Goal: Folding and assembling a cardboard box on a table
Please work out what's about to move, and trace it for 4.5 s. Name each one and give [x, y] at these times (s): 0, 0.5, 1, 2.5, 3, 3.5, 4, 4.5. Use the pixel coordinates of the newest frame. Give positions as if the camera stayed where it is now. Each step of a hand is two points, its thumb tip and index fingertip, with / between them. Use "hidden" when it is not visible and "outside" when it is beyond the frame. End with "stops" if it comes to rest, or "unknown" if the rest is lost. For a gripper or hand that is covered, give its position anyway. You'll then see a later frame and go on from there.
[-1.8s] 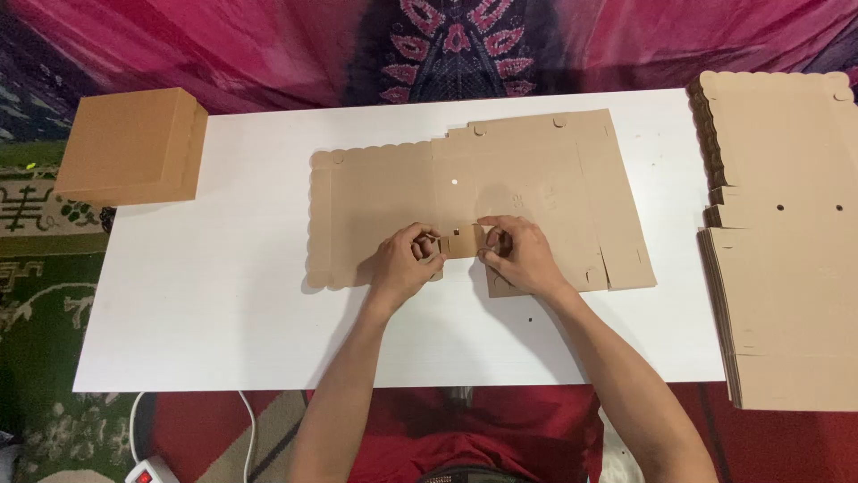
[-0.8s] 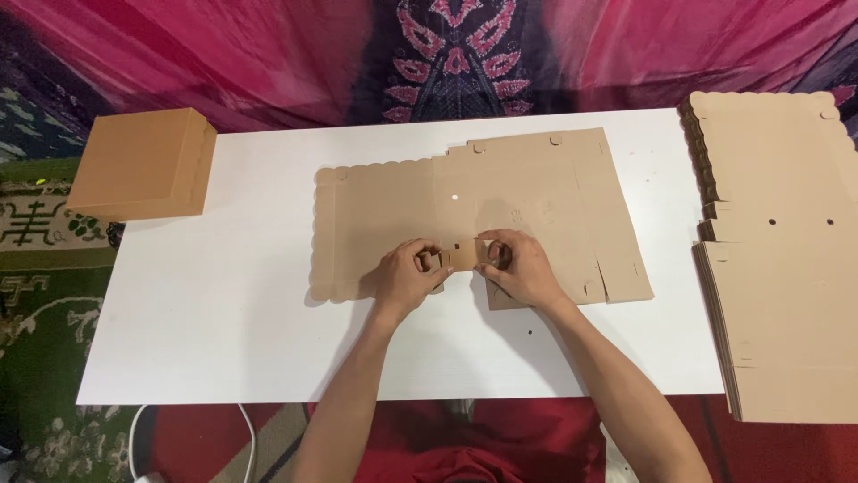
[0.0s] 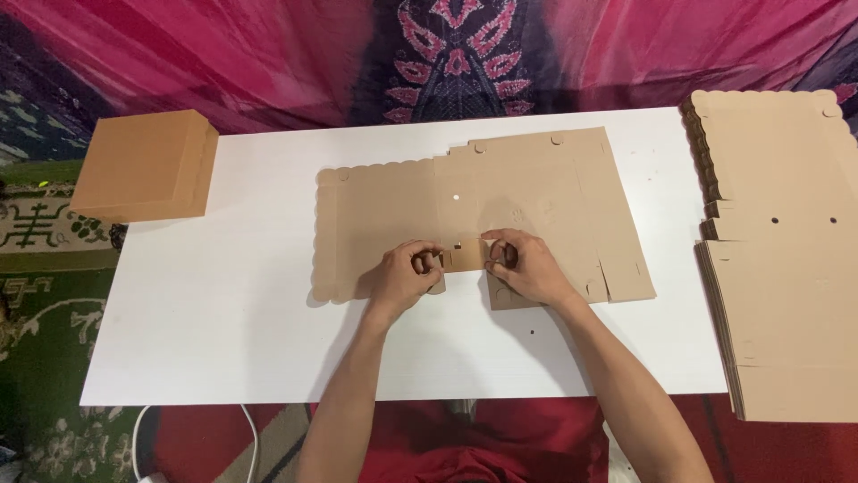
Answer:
left hand: [438, 274]/[440, 252] [437, 273]/[440, 254] [437, 269]/[439, 253] [440, 273]/[440, 256] [446, 275]/[440, 256] [444, 278]/[440, 256] [453, 275]/[440, 257] [460, 271]/[441, 257]
right hand: [489, 270]/[484, 242] [491, 267]/[487, 244] [491, 265]/[486, 247] [484, 266]/[485, 249] [483, 270]/[486, 250] [483, 274]/[483, 251] [478, 273]/[482, 253] [470, 272]/[482, 255]

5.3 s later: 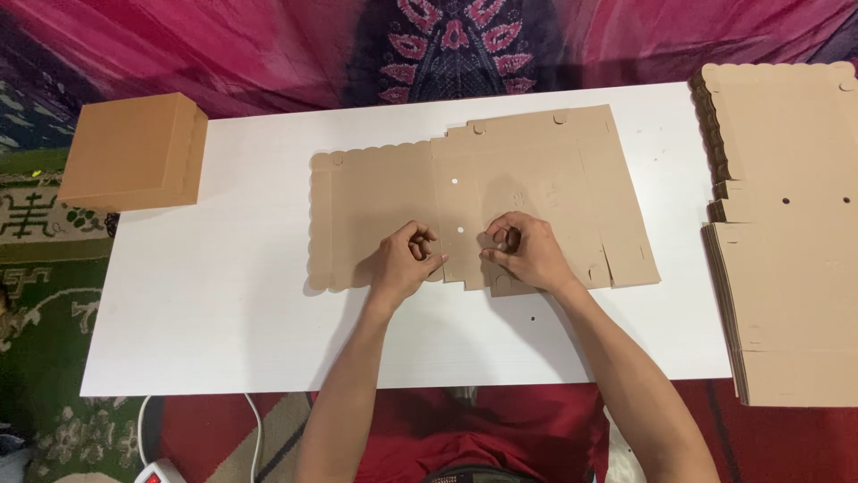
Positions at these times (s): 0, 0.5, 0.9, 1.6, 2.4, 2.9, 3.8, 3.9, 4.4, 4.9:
flat brown cardboard box blank: [479, 204] [479, 205] [485, 202] [481, 205] [450, 208] [419, 206] stops
left hand: [441, 261]/[436, 245] [448, 260]/[435, 244] [469, 258]/[458, 238] [504, 256]/[496, 239] [456, 255]/[457, 237] [423, 251]/[423, 238] [437, 307]/[437, 252] [436, 308]/[437, 254] [434, 306]/[436, 259] [435, 299]/[430, 260]
right hand: [488, 257]/[489, 238] [514, 253]/[517, 232] [548, 249]/[551, 225] [597, 245]/[603, 219] [567, 248]/[566, 227] [533, 254]/[529, 241] [522, 309]/[505, 254] stops

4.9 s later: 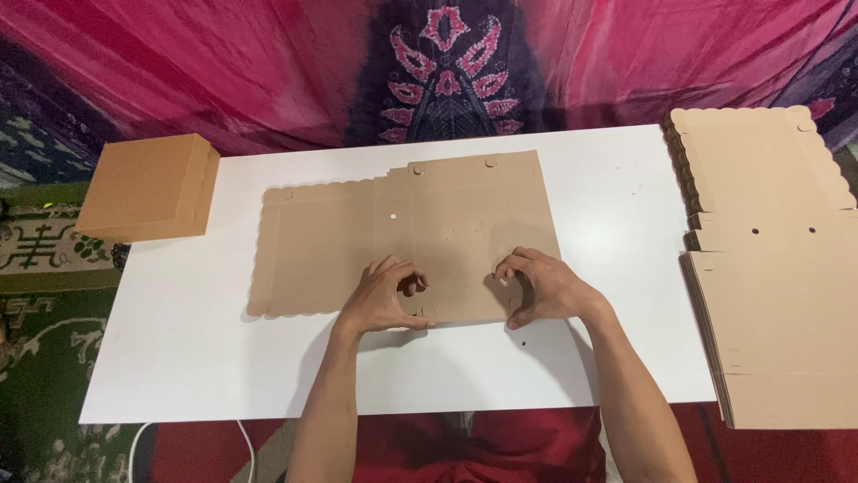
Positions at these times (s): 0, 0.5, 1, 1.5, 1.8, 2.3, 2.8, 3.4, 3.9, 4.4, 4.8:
left hand: [430, 328]/[425, 290] [429, 327]/[424, 295] [429, 331]/[427, 296] [428, 325]/[424, 296] [430, 320]/[425, 296] [430, 310]/[425, 294] [434, 290]/[425, 286] [431, 276]/[423, 284] [432, 277]/[419, 282] [435, 275]/[416, 274] [430, 276]/[410, 247]
right hand: [513, 334]/[496, 280] [511, 330]/[501, 286] [509, 323]/[501, 282] [511, 320]/[504, 281] [512, 314]/[507, 278] [507, 308]/[504, 270] [508, 295]/[506, 264] [510, 287]/[512, 259] [507, 289]/[511, 267] [509, 277]/[519, 259] [507, 275]/[520, 254]

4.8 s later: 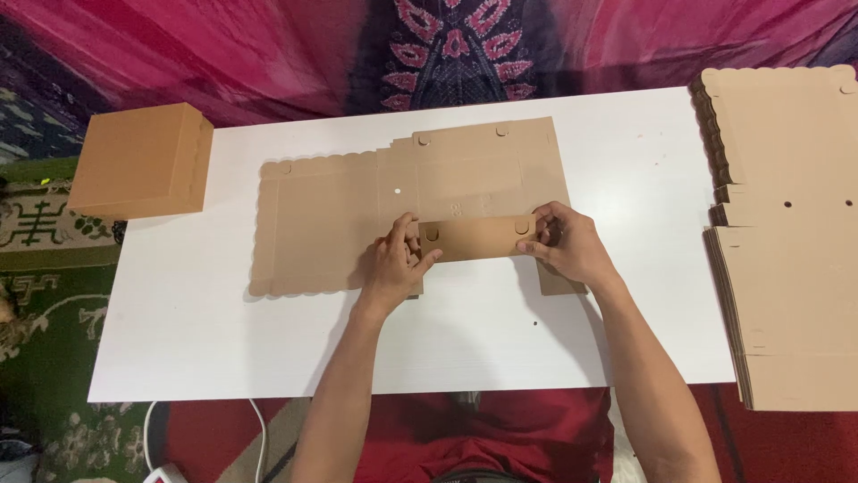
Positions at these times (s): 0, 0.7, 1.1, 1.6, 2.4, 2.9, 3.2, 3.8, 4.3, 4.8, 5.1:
left hand: [438, 252]/[416, 222] [440, 250]/[432, 238] [446, 256]/[432, 242] [453, 259]/[437, 241] [474, 263]/[452, 240] [459, 263]/[449, 241] [443, 263]/[443, 241] [424, 265]/[436, 236] [431, 263]/[433, 244] [458, 261]/[435, 242] [471, 261]/[438, 237]
right hand: [519, 251]/[532, 228] [519, 250]/[531, 220] [521, 254]/[520, 243] [500, 258]/[511, 245] [482, 261]/[510, 245] [497, 263]/[510, 235] [511, 258]/[512, 235] [535, 258]/[527, 234] [530, 260]/[524, 236] [503, 260]/[512, 242] [491, 262]/[510, 244]

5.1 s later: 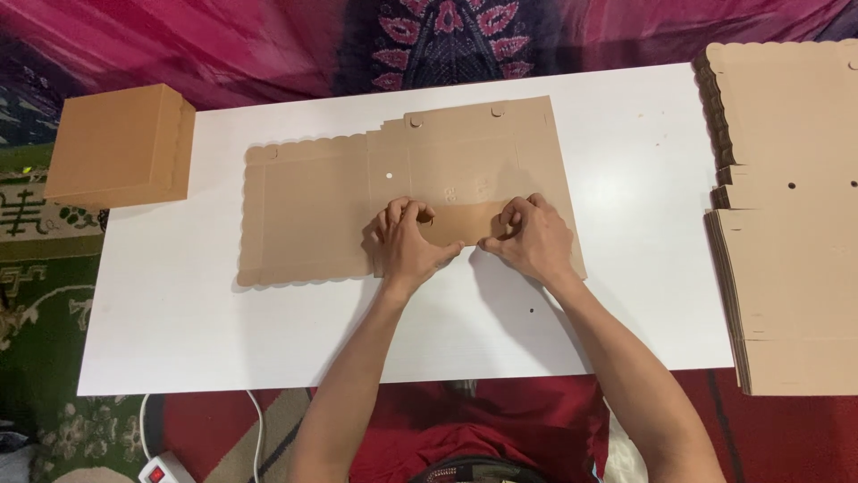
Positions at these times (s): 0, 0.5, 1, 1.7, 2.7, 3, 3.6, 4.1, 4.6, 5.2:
left hand: [465, 246]/[431, 222] [474, 247]/[432, 220] [473, 248]/[432, 221] [457, 247]/[425, 222] [415, 249]/[405, 227] [414, 249]/[405, 227] [413, 250]/[405, 229] [415, 250]/[408, 229] [438, 248]/[415, 229] [484, 248]/[440, 216]
right hand: [485, 248]/[504, 228] [471, 249]/[504, 228] [474, 249]/[503, 232] [485, 246]/[508, 236] [529, 242]/[527, 218] [529, 243]/[529, 217] [501, 244]/[508, 225] [464, 248]/[487, 234] [471, 247]/[491, 233] [498, 248]/[504, 234]

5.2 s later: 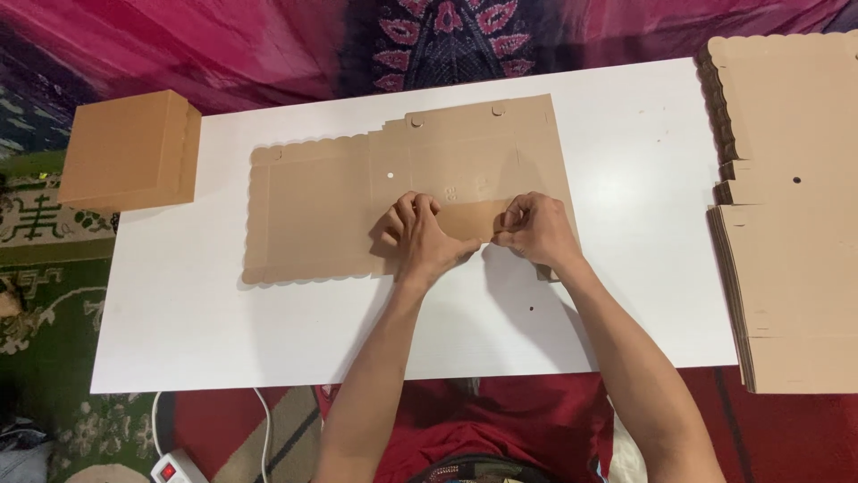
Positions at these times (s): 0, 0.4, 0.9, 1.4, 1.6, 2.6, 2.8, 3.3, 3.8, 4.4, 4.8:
left hand: [483, 246]/[439, 215] [492, 245]/[443, 213] [468, 248]/[429, 215] [427, 248]/[410, 222] [419, 247]/[406, 222] [473, 245]/[435, 213] [483, 247]/[441, 214] [493, 242]/[448, 214] [481, 247]/[440, 215] [437, 251]/[407, 216] [416, 249]/[391, 218]
right hand: [498, 246]/[504, 233] [498, 245]/[506, 233] [513, 243]/[519, 227] [526, 244]/[533, 226] [528, 244]/[536, 226] [512, 242]/[523, 229] [508, 242]/[519, 228] [499, 241]/[518, 227] [507, 241]/[522, 227] [526, 243]/[537, 229] [531, 243]/[541, 227]

